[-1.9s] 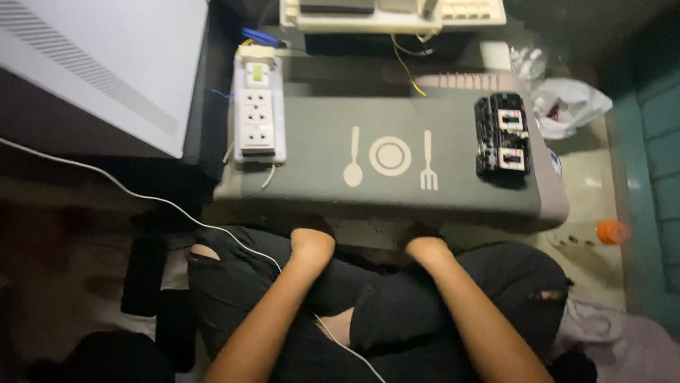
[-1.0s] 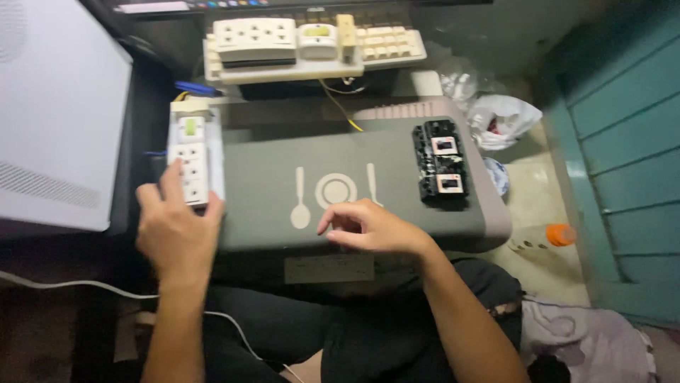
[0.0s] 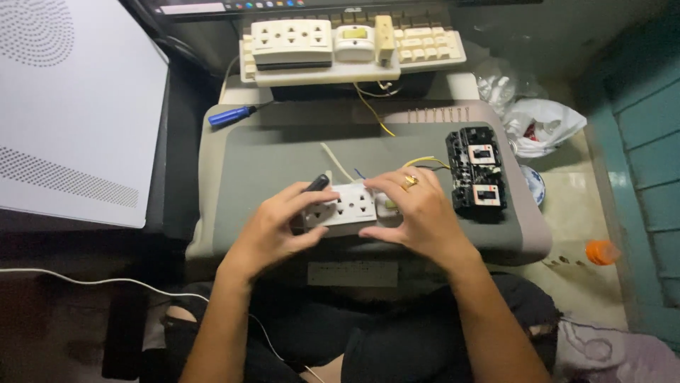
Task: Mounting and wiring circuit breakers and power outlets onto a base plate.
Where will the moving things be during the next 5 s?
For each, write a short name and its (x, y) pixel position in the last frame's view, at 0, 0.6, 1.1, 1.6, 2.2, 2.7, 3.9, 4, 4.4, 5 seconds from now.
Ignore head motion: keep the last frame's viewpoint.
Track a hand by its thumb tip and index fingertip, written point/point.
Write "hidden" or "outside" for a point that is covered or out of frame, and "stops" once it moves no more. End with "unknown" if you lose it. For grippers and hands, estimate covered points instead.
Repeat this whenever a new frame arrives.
white base plate with switch and wires: (359, 207) (370, 216) (373, 225) (375, 223) stops
white three-socket outlet cover: (340, 204) (344, 219) (349, 225) (351, 224) (350, 223) (350, 223) (348, 219) (347, 218) (349, 219) (354, 223)
black screwdriver: (316, 186) (293, 192) (310, 193) (324, 196) (316, 195) (314, 195) (324, 204) (317, 208) (324, 203) (319, 205)
left hand: (324, 228)/(334, 196) (310, 209)/(283, 178) (322, 205)/(295, 176) (327, 206)/(322, 188) (330, 205)/(315, 194) (323, 214)/(307, 193) (331, 217)/(311, 202) (336, 220)/(303, 211) (332, 217)/(314, 200) (327, 215)/(306, 200)
right hand: (365, 230)/(366, 183) (336, 238)/(333, 199) (334, 242)/(333, 202) (336, 239)/(338, 202) (334, 236)/(334, 199) (337, 237)/(334, 197) (337, 231)/(333, 203) (334, 232)/(335, 208) (338, 233)/(335, 206) (338, 233)/(336, 201)

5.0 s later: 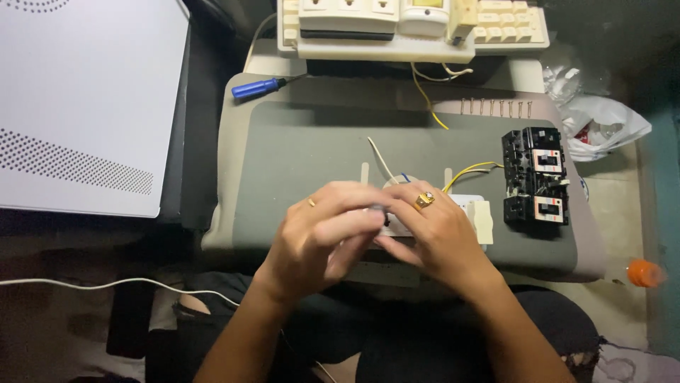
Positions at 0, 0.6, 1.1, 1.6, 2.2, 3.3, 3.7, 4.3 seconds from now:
black screwdriver: (380, 217) (380, 218) (375, 217) (301, 207) (264, 183) (376, 221) (384, 219) (380, 227)
left hand: (384, 227)/(372, 214) (388, 226)/(370, 216) (386, 226)/(371, 217) (330, 212)/(268, 198) (294, 181)/(224, 162) (375, 231)/(375, 216) (378, 226)/(387, 214) (382, 241)/(390, 237)
right hand: (379, 236)/(381, 201) (385, 230)/(379, 207) (369, 214)/(384, 212) (380, 213)/(387, 202) (383, 216)/(389, 201) (382, 222)/(386, 215) (388, 222)/(389, 212) (387, 219)/(382, 216)

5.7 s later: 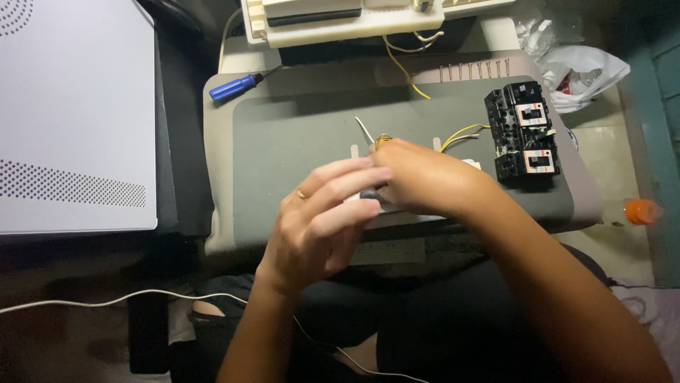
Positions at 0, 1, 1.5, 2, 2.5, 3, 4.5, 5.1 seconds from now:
black screwdriver: (371, 197) (363, 202) (362, 205) (340, 198) (318, 187) (309, 183) (313, 186) (366, 180)
small silver screw: hidden hidden hidden (368, 194) hidden hidden hidden (454, 91)
left hand: (378, 210)/(371, 200) (375, 212)/(364, 209) (379, 209)/(369, 208) (352, 210)/(333, 207) (331, 192)/(289, 178) (327, 189)/(274, 169) (331, 188)/(287, 180) (381, 189)/(348, 173)
right hand: (388, 190)/(390, 193) (380, 196)/(381, 190) (380, 196)/(384, 190) (379, 210)/(377, 192) (378, 197)/(376, 188) (455, 117)/(455, 108) (458, 94)/(481, 97) (406, 218)/(394, 175)

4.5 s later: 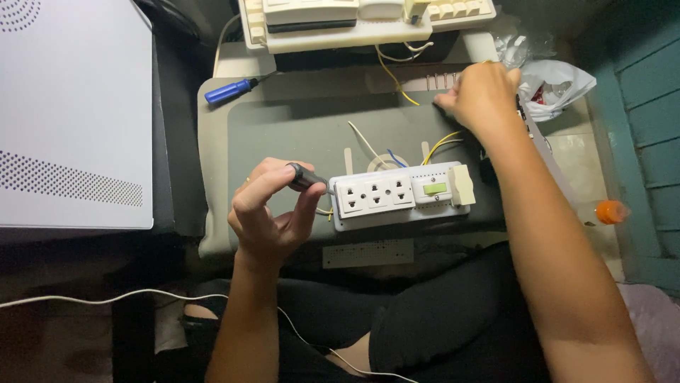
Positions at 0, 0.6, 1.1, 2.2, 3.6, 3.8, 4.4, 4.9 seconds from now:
white base plate with switch and wires: (399, 196) (390, 182) (410, 173) (412, 180) (403, 181) stops
white three-socket outlet cover: (375, 195) (374, 185) (392, 176) (396, 184) (385, 184) (380, 183) stops
black screwdriver: (308, 179) (357, 174) (383, 171) (402, 171) (401, 174) (386, 174) (387, 171) (384, 177)
left hand: (324, 182)/(284, 173) (371, 183)/(340, 166) (391, 180)/(381, 169) (399, 190)/(398, 167) (394, 191)/(397, 165) (397, 191)/(383, 171) (391, 186)/(389, 161) (399, 189)/(379, 167)
right hand: (440, 100)/(461, 103) (394, 213)/(382, 172) (387, 214)/(376, 168) (440, 125)/(441, 120) (382, 212)/(382, 177) (386, 213)/(372, 167) (387, 211)/(382, 176) (384, 214)/(375, 170)

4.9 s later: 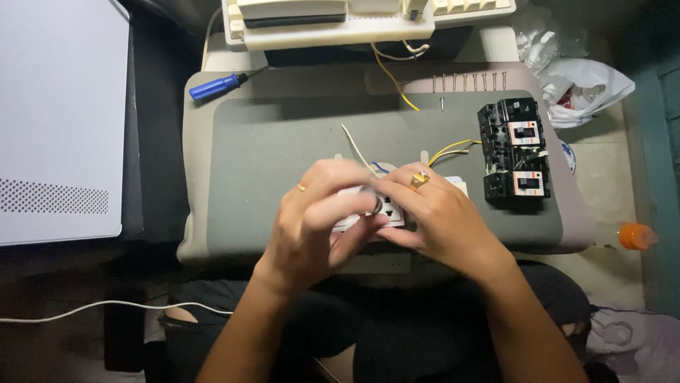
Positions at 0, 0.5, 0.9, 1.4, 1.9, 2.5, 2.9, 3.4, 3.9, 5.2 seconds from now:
white three-socket outlet cover: (368, 211) (366, 209) (374, 211) (368, 209) (376, 197) (378, 205) (376, 211) (375, 218) (353, 220) (362, 223)
black screwdriver: (372, 204) (368, 208) (387, 204) (368, 214) (360, 220) (353, 224) (352, 229) (349, 227) (335, 226) (337, 228)
small silver screw: hidden hidden hidden hidden (391, 196) (393, 207) (388, 214) hidden hidden hidden
left hand: (391, 216)/(364, 196) (390, 220)/(369, 210) (387, 217)/(381, 201) (372, 225)/(359, 220) (320, 204)/(313, 170) (367, 229)/(370, 196) (365, 235)/(370, 201) (365, 233)/(368, 199) (354, 231)/(350, 195) (359, 233)/(354, 202)
right hand: (379, 232)/(372, 184) (382, 233)/(368, 187) (379, 231)/(386, 204) (383, 233)/(375, 183) (392, 225)/(382, 172) (403, 215)/(389, 176) (392, 227)/(389, 218) (460, 115)/(464, 113) (448, 94)/(460, 89) (458, 95)/(475, 103)

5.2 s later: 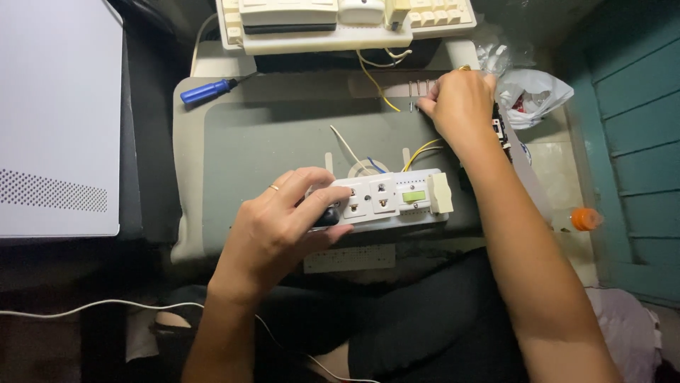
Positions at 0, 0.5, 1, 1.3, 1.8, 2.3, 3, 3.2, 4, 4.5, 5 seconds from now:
white three-socket outlet cover: (355, 200) (354, 199) (353, 197) (353, 199) (351, 198) (268, 139) (235, 151) (233, 151) stops
black screwdriver: (327, 217) (326, 216) (326, 215) (325, 216) (323, 216) (241, 163) (225, 161) (221, 161) stops
left hand: (347, 221)/(342, 192) (349, 221)/(342, 189) (344, 220)/(340, 188) (347, 221)/(342, 192) (342, 221)/(338, 189) (273, 166)/(245, 139) (246, 174)/(222, 157) (244, 173)/(219, 157) stops
right hand: (423, 102)/(438, 108) (429, 102)/(442, 104) (430, 97)/(444, 100) (410, 116)/(414, 100) (423, 104)/(429, 93) (423, 103)/(436, 108) (430, 114)/(434, 102) (424, 115)/(429, 103) (424, 116)/(428, 101) (412, 118)/(415, 106) (414, 120)/(418, 107)

